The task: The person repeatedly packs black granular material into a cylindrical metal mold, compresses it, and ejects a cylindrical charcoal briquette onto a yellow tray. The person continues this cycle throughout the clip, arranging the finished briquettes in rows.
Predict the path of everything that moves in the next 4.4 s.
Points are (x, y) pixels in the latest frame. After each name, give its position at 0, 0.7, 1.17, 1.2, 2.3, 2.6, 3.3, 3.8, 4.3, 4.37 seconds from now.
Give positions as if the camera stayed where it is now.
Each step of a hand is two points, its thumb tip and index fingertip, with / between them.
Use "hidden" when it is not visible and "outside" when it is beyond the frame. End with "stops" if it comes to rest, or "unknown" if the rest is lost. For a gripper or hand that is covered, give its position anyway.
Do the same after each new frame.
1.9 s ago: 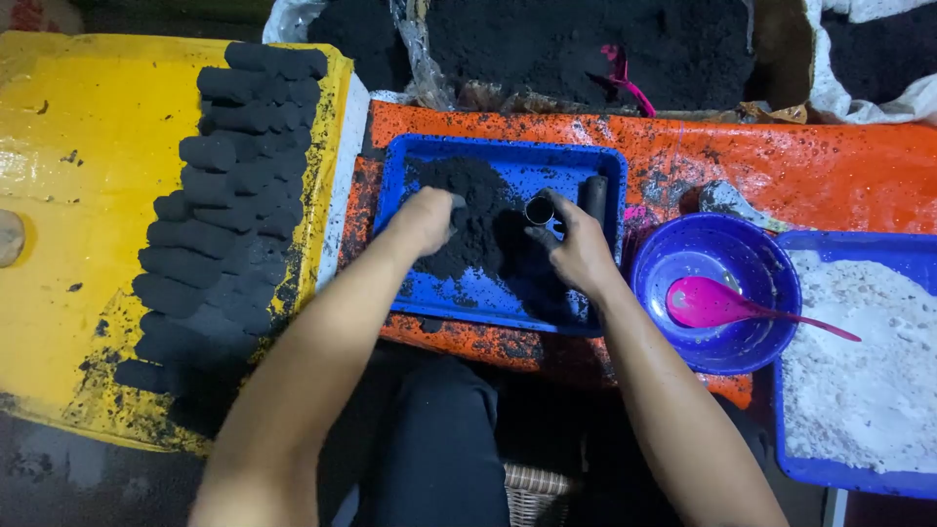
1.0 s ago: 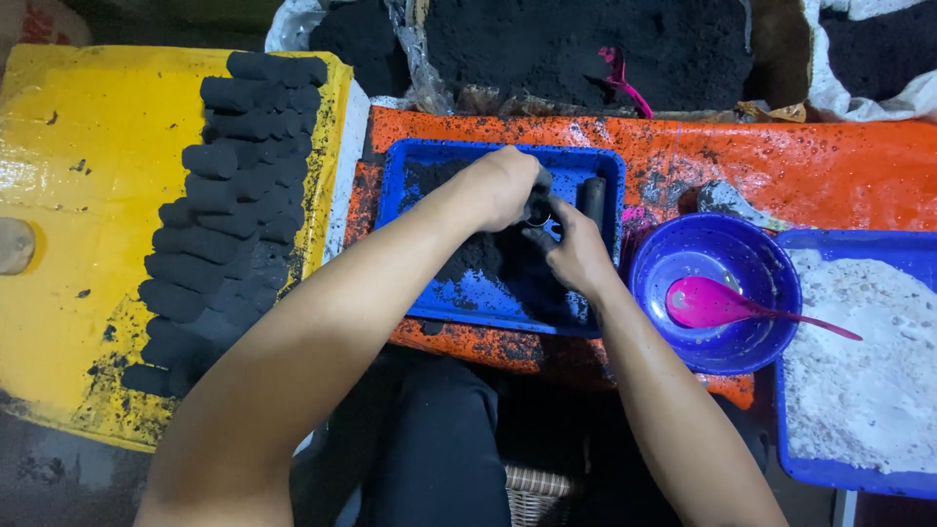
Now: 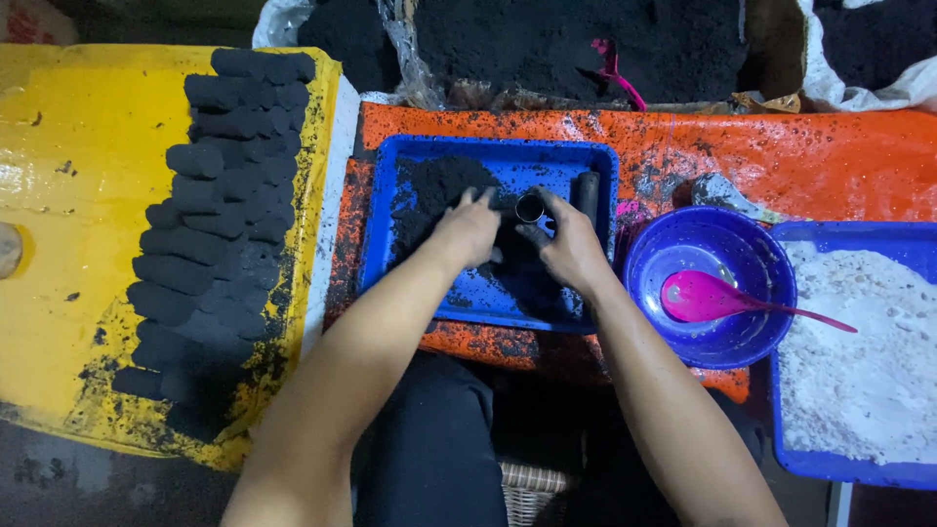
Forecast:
left hand: (490, 256)/(496, 231) (467, 201)/(470, 188) (520, 208)/(526, 197) (520, 209)/(527, 198) (441, 233)/(445, 213) (448, 216)/(452, 198) (521, 206)/(525, 195) (510, 197)/(516, 191) (473, 255)/(478, 237) (462, 244)/(467, 234)

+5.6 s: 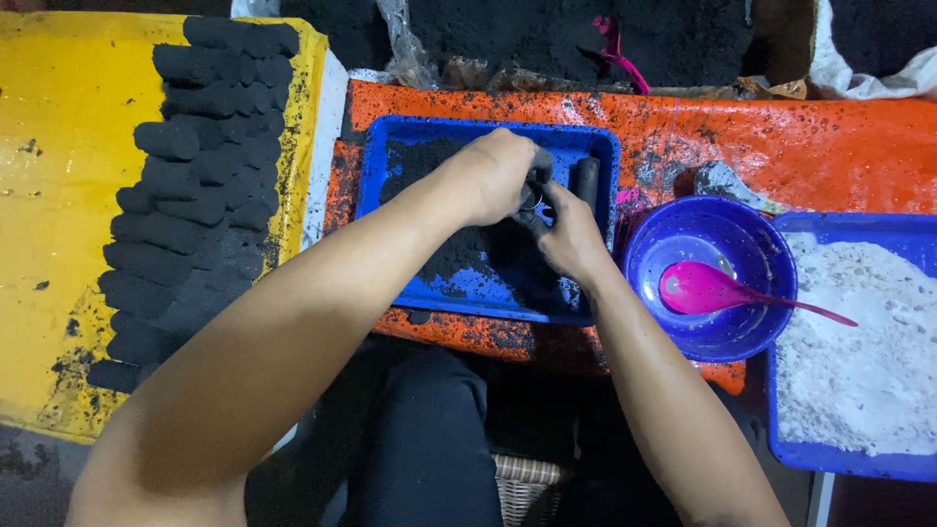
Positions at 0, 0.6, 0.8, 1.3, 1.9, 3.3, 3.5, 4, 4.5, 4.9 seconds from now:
left hand: (518, 187)/(522, 183) (502, 242)/(492, 215) (464, 228)/(479, 221) (449, 176)/(451, 165) (504, 174)/(510, 177) (452, 189)/(459, 178) (454, 195)/(459, 176) (518, 190)/(525, 171) (513, 180)/(527, 142) (512, 191)/(512, 179)
right hand: (512, 212)/(522, 189) (518, 212)/(530, 172) (519, 212)/(531, 173) (517, 214)/(532, 174) (513, 215)/(526, 179) (516, 211)/(528, 172) (516, 212)/(527, 173) (514, 214)/(522, 184) stops

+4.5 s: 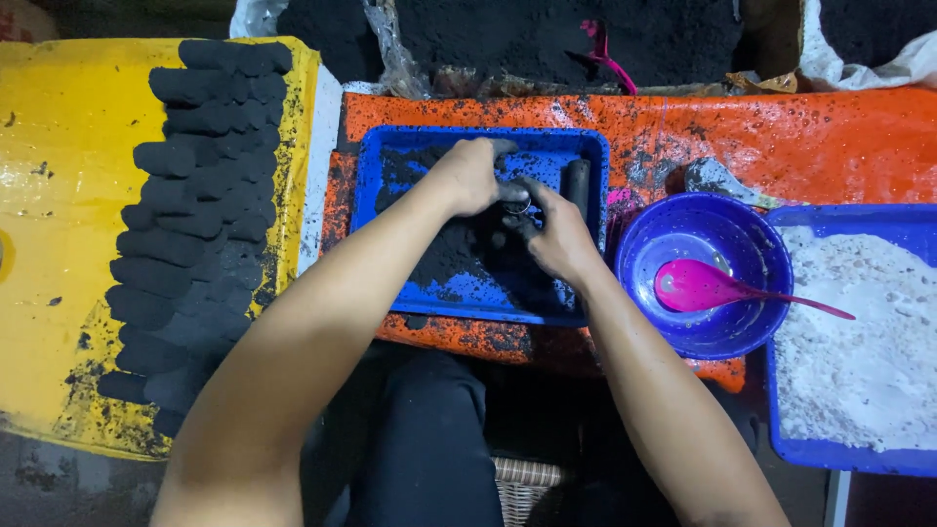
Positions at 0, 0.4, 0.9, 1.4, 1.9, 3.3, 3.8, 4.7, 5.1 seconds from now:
left hand: (499, 186)/(512, 148) (501, 197)/(502, 185) (499, 178)/(497, 156) (415, 271)/(404, 230) (427, 216)/(435, 195) (451, 261)/(448, 212) (439, 217)/(443, 191) (515, 205)/(521, 165) (506, 193)/(509, 164)

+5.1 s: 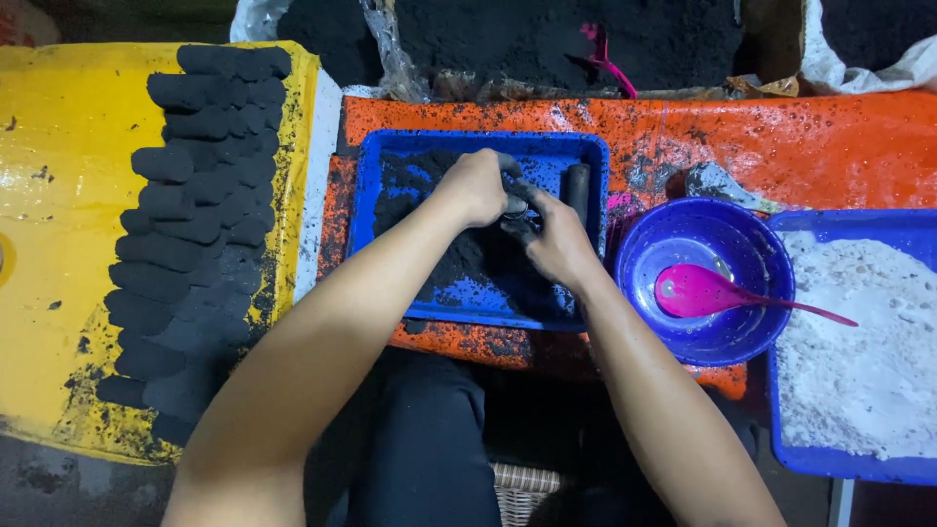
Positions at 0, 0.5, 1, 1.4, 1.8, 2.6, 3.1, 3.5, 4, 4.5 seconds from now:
cylindrical metal mold: (517, 206) (525, 218) (512, 210) (511, 213) (503, 229) (497, 258) (491, 262) (490, 257) hidden hidden
black tamping rod: (575, 193) (575, 193) (575, 193) (575, 193) (566, 207) (545, 244) (513, 245) (501, 213) (486, 212) (498, 220)
left hand: (506, 198)/(509, 168) (506, 194)/(507, 180) (439, 269)/(426, 218) (507, 242)/(505, 199) (511, 243)/(512, 218) (510, 277)/(503, 256) (518, 277)/(508, 261) (504, 281)/(510, 252) (530, 256)/(531, 241) (534, 253)/(530, 248)
right hand: (511, 223)/(510, 190) (510, 222)/(512, 202) (506, 228)/(513, 191) (509, 237)/(510, 188) (556, 258)/(552, 213) (555, 242)/(576, 220) (502, 243)/(530, 223) (458, 248)/(473, 217) (425, 199)/(451, 244) (458, 205)/(479, 242)

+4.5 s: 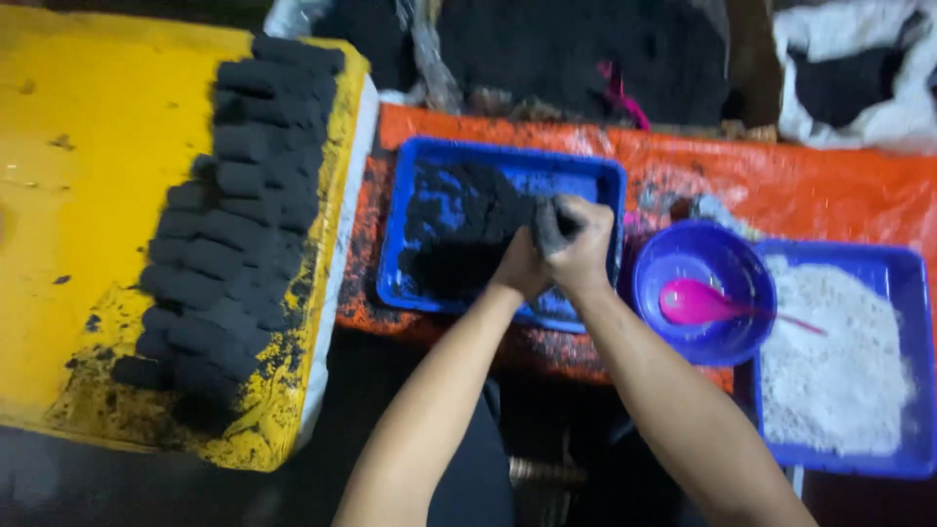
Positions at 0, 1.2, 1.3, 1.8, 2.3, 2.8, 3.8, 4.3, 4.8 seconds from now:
black tamping rod: (556, 224) (585, 224) (581, 225) (575, 223) (570, 227) (575, 243) (598, 228) (597, 231) (576, 247)
left hand: (575, 258)/(570, 254) (582, 266)/(574, 255) (576, 269)/(569, 258) (561, 265)/(553, 259) (563, 265)/(554, 261) (573, 276)/(570, 271) (602, 259)/(596, 259) (619, 315)/(614, 310) (577, 279)/(573, 274)
right hand: (542, 205)/(557, 238) (566, 199)/(575, 237) (565, 207)/(580, 243) (550, 207)/(573, 237) (565, 205)/(570, 242) (557, 203)/(574, 239) (580, 205)/(598, 239) (602, 205)/(598, 243) (551, 226)/(574, 258)

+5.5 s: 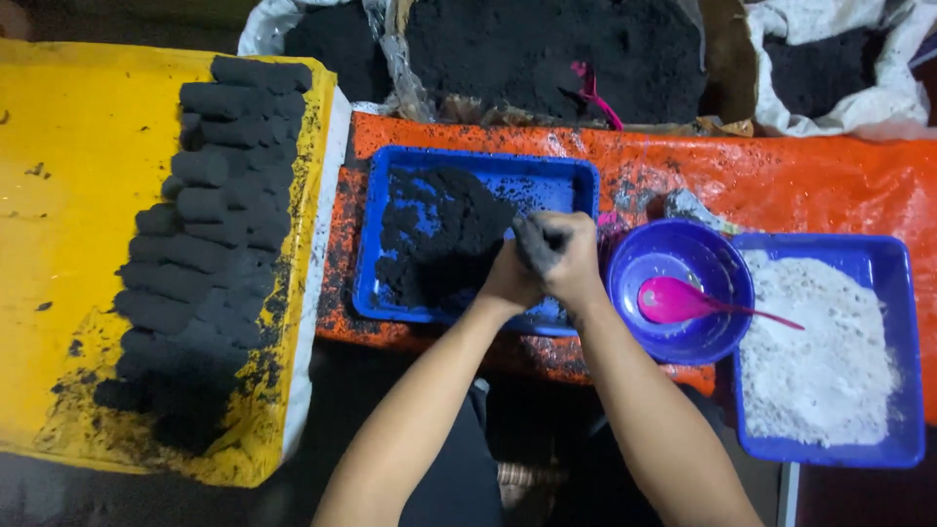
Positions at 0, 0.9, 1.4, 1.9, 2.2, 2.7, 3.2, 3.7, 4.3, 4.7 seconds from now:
black tamping rod: (546, 240) (548, 253) (528, 261) (542, 235) (537, 243) (524, 259) (527, 253) (538, 241) (533, 244) (538, 263)
left hand: (575, 282)/(570, 277) (590, 315)/(585, 304) (551, 280)/(549, 270) (554, 268)/(545, 262) (537, 270)/(528, 264) (539, 293)/(529, 289) (521, 288)/(526, 273) (539, 281)/(541, 272) stops
right hand: (517, 220)/(535, 261) (549, 216)/(543, 255) (505, 211)/(515, 254) (518, 215)/(531, 254) (514, 215)/(522, 255) (527, 215)/(514, 263) (510, 211)/(521, 252) (509, 227)/(526, 261) (528, 212)/(522, 253) (526, 222)/(540, 268)

